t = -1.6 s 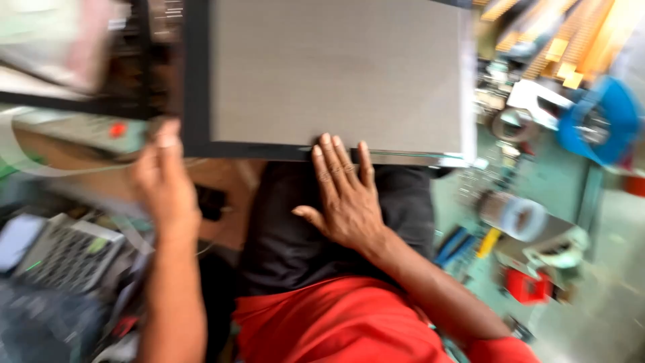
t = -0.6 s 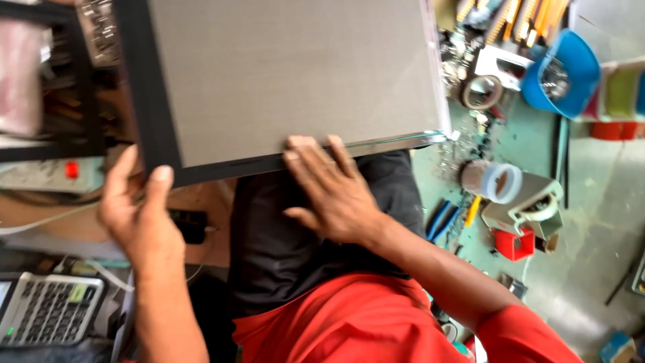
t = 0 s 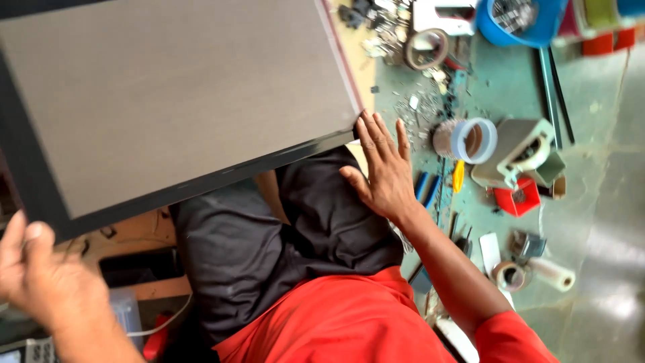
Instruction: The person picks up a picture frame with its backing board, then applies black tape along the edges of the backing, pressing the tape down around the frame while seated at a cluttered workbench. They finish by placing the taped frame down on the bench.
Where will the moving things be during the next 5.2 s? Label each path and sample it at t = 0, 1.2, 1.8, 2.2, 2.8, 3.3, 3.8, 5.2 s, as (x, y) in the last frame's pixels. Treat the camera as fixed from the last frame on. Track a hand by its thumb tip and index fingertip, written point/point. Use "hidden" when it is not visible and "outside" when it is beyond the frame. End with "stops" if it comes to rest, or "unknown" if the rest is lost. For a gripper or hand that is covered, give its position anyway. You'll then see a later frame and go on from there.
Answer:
picture frame with grey backing board: (176, 101) (168, 89) stops
black tape roll: hidden hidden (427, 111) (437, 94) (336, 165) (309, 190) (334, 167) (443, 187)
white utility knife: hidden (420, 179) (404, 145) (404, 149) hidden hidden hidden hidden
left hand: (42, 225)/(20, 211) (373, 125)/(367, 120) (416, 115)/(414, 112) (417, 110)/(420, 106) (320, 196)/(321, 178) (268, 198)/(262, 198) (161, 222)/(136, 209) (346, 190)/(369, 182)
right hand: (342, 168)/(365, 118) (426, 191)/(422, 179) (405, 164)/(412, 145) (413, 175)/(412, 158) (333, 204)/(340, 161) (306, 228)/(321, 200) (339, 204)/(354, 173) (466, 124)/(431, 167)

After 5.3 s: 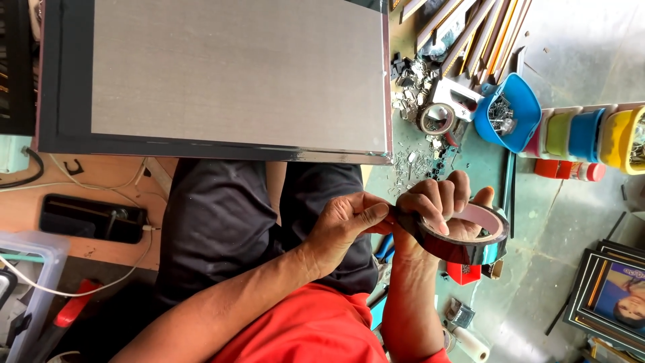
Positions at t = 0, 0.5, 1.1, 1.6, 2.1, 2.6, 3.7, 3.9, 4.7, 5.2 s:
black tape roll: (462, 233) (459, 232) (451, 153) (375, 133) (364, 134) (355, 122) (371, 123) (363, 129) (356, 137) (350, 137)
left hand: (381, 208)/(392, 209) (370, 199)/(369, 201) (107, 108)/(106, 118) (72, 114)/(64, 128) (83, 121)/(68, 130) (94, 128)/(39, 107) (67, 115)/(89, 130) (62, 114)/(88, 133) (95, 129)/(25, 103) (327, 191)/(308, 135)
right hand: (495, 188)/(458, 214) (508, 193)/(471, 218) (433, 154)/(446, 151) (359, 136)/(359, 120) (346, 133)/(348, 122) (341, 135)/(317, 120) (364, 133)/(334, 126) (360, 141)/(326, 131) (369, 142)/(327, 134) (365, 151)/(324, 134)

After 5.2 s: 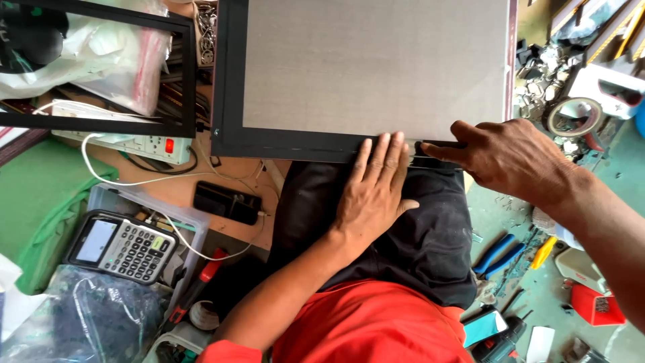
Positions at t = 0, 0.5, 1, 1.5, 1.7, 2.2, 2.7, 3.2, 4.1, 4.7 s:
picture frame with grey backing board: (363, 71) (363, 71) (374, 65) (381, 57) (387, 53) (393, 53) (398, 46) (385, 38) (376, 65) (378, 60)
black tape roll: (453, 147) (502, 158) (559, 158) (542, 148) (526, 146) (529, 144) (514, 158) hidden hidden (498, 170)
left hand: (420, 203)/(405, 144) (384, 177)/(365, 128) (384, 176)/(370, 128) (384, 172)/(371, 125) (384, 169)/(372, 124) (382, 170)/(373, 126) (398, 178)/(379, 121) (496, 225)/(495, 160) (263, 102)/(204, 70) (232, 107)/(168, 91)
right hand: (470, 164)/(423, 142) (480, 164)/(482, 130) (580, 132)/(581, 119) (566, 131)/(559, 111) (559, 131)/(552, 107) (557, 133)/(548, 108) (529, 145)/(528, 121) (498, 157)/(515, 126) (471, 178)/(482, 165) (484, 182)/(493, 176)

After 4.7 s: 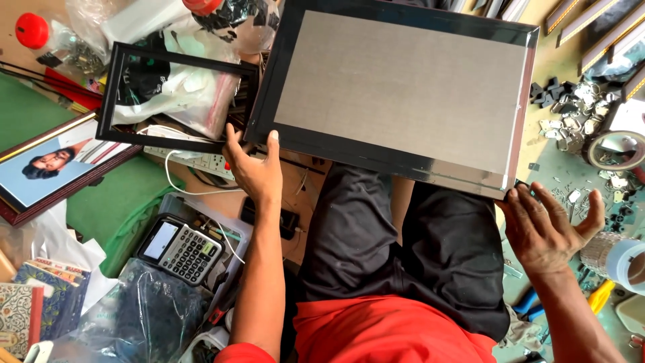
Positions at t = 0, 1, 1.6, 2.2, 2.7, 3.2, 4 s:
picture frame with grey backing board: (395, 93) (358, 91) (425, 91) (425, 91) (425, 91) (425, 91) (389, 124)
black tape roll: (521, 188) (521, 188) (521, 188) (544, 213) (564, 213) (604, 140) (408, 181)
white utility knife: hidden hidden (518, 249) (516, 243) (506, 223) (506, 232) (506, 232)
left hand: (275, 134)/(227, 122) (218, 135)/(217, 138) (542, 173)/(561, 141) (553, 208)/(549, 212) (563, 211)/(561, 213) (594, 167)/(593, 163) (405, 204)/(410, 203)
right hand: (505, 201)/(514, 196) (532, 243)/(538, 252) (515, 260)/(519, 257) (541, 265)/(555, 248) (531, 235)/(546, 218) (509, 235)/(552, 218) (524, 168)/(541, 157)

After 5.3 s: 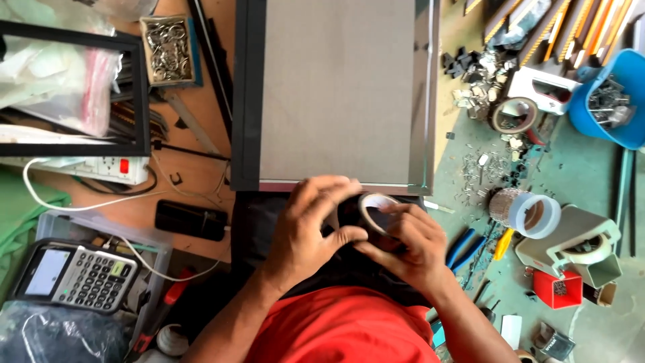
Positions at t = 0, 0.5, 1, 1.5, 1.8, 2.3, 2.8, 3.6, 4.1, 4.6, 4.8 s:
picture frame with grey backing board: (335, 86) (335, 86) (335, 86) (335, 86) (335, 86) (335, 86) (332, 102) (329, 100) (324, 101) (323, 105) (330, 107)
black tape roll: (381, 216) (374, 215) (485, 185) (474, 184) (469, 185) (463, 187) (450, 184) stops
left hand: (367, 232)/(355, 186) (329, 206)/(321, 208) (241, 174)/(232, 178) (238, 174)/(227, 177) (240, 176)/(229, 182) (241, 176)/(229, 179) (243, 177)/(224, 156) (221, 168)/(235, 158) (245, 175)/(246, 154) (243, 175)/(240, 160) (244, 175)/(234, 155)
right hand: (358, 251)/(388, 238) (362, 252)/(387, 234) (464, 180)/(475, 182) (453, 179)/(465, 180) (453, 181)/(466, 177) (447, 181)/(460, 180) (447, 181)/(455, 162) (240, 227)/(250, 163) (256, 236)/(262, 176) (383, 210)/(427, 170) (423, 209)/(456, 178)

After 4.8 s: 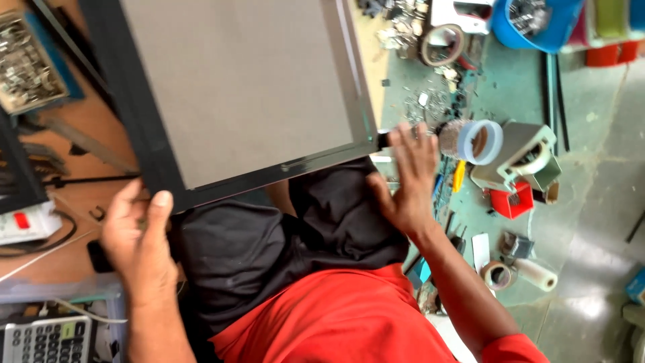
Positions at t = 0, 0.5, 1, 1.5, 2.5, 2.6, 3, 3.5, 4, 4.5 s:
picture frame with grey backing board: (240, 93) (237, 76) stops
black tape roll: (387, 140) (387, 140) (407, 137) (418, 138) (419, 138) (418, 138) (419, 137) (419, 137) (401, 50) (218, 80)
white utility knife: (376, 154) (376, 151) (451, 170) (436, 183) (396, 160) (399, 160) (406, 172) (390, 165) (388, 131) (388, 131)
left hand: (166, 197)/(148, 176) (301, 117)/(291, 88) (415, 142)/(398, 129) (412, 141)/(409, 139) (409, 141)/(410, 136) (409, 141)/(410, 136) (410, 140)/(410, 136) (408, 143)/(409, 138) (385, 90)/(387, 82) (243, 122)/(232, 117)
right hand: (372, 175)/(395, 134) (380, 169)/(388, 152) (464, 169)/(461, 164) (469, 217)/(458, 216) (398, 175)/(403, 157) (405, 176)/(408, 161) (411, 184)/(414, 168) (391, 178)/(396, 159) (397, 172)/(415, 145) (362, 161)/(369, 161)

